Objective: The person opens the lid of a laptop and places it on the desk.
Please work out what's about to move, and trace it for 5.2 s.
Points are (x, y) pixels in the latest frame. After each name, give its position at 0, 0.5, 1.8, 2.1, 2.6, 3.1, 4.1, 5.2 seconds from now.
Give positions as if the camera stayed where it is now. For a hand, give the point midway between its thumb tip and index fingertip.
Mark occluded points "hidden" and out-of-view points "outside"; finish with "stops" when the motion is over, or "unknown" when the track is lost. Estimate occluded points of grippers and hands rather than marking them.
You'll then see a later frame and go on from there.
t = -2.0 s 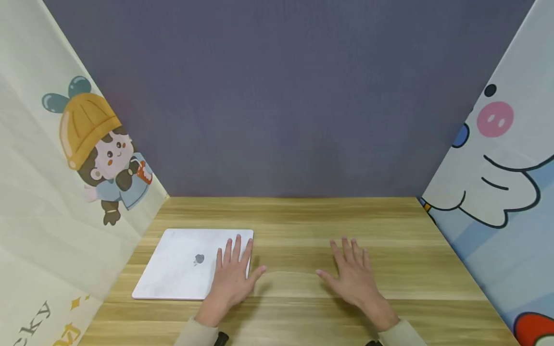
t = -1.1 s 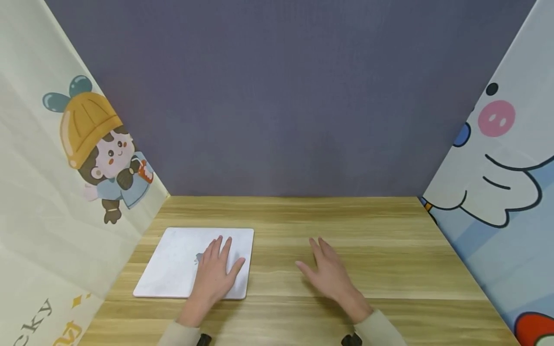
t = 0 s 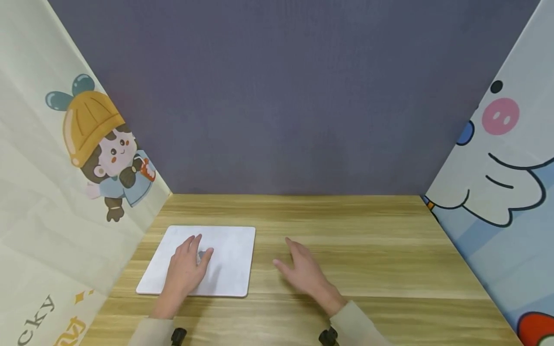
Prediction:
silver Apple laptop: (200, 259) (200, 259) (199, 259) (198, 259) (200, 259) (200, 260) (200, 260) (214, 258)
left hand: (205, 244) (189, 243) (160, 248) (158, 250) (159, 252) (162, 254) (163, 255) (176, 254)
right hand: (283, 250) (272, 251) (249, 251) (245, 253) (246, 255) (246, 258) (245, 259) (257, 259)

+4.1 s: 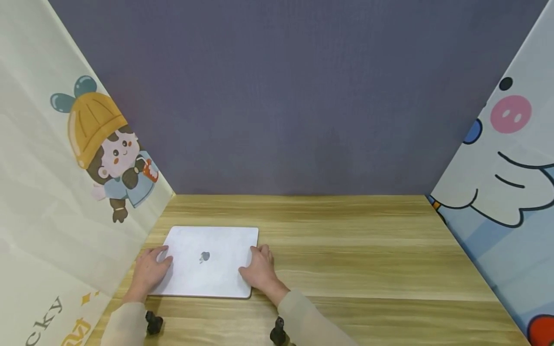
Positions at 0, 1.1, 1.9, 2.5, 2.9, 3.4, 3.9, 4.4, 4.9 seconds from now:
silver Apple laptop: (203, 260) (217, 259) (227, 259) (235, 258) (240, 258) (249, 257) (255, 257) (265, 258) (273, 258)
left hand: (166, 256) (179, 255) (190, 255) (198, 255) (203, 255) (211, 253) (218, 253) (227, 254) (235, 254)
right hand: (248, 260) (260, 260) (270, 258) (278, 257) (283, 256) (292, 255) (298, 255) (307, 256) (314, 254)

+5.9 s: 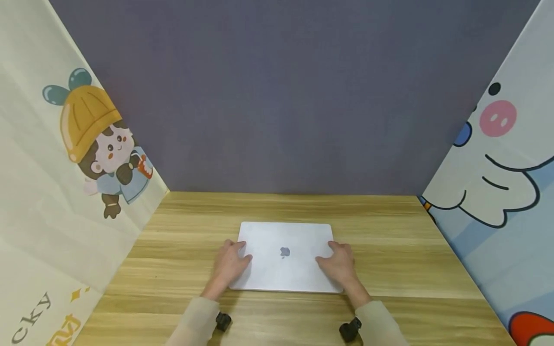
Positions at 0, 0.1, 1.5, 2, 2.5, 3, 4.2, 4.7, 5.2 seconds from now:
silver Apple laptop: (285, 256) (286, 256) (296, 257) stops
left hand: (249, 252) (251, 252) (260, 255) (260, 255) (255, 258) (256, 265) (256, 273) unknown
right hand: (327, 253) (329, 253) (338, 256) (339, 256) (338, 262) (334, 279) (336, 284) stops

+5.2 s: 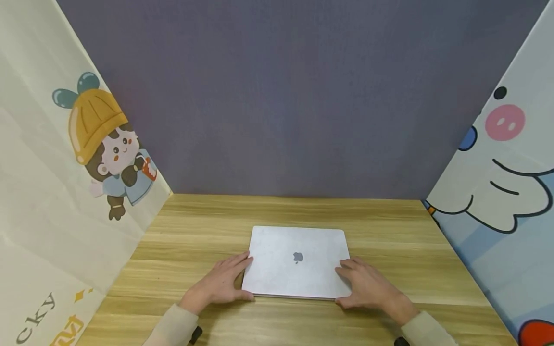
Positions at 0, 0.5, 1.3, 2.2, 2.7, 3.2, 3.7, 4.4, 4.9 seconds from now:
silver Apple laptop: (298, 261) (298, 262) (299, 261) (309, 246) (312, 236) stops
left hand: (254, 279) (252, 277) (253, 277) (264, 263) (270, 257) stops
right hand: (339, 288) (340, 286) (343, 279) (353, 256) (355, 241) (355, 232) (353, 224) (344, 214) (342, 204)

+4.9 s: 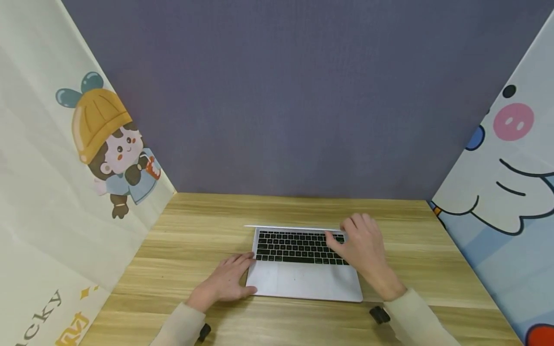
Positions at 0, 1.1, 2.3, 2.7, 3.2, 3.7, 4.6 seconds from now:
silver Apple laptop: (303, 259) (303, 252) (303, 245) (303, 243) stops
right hand: (340, 233) (333, 217) (329, 193) (328, 188) (328, 184) (326, 181) (326, 176)

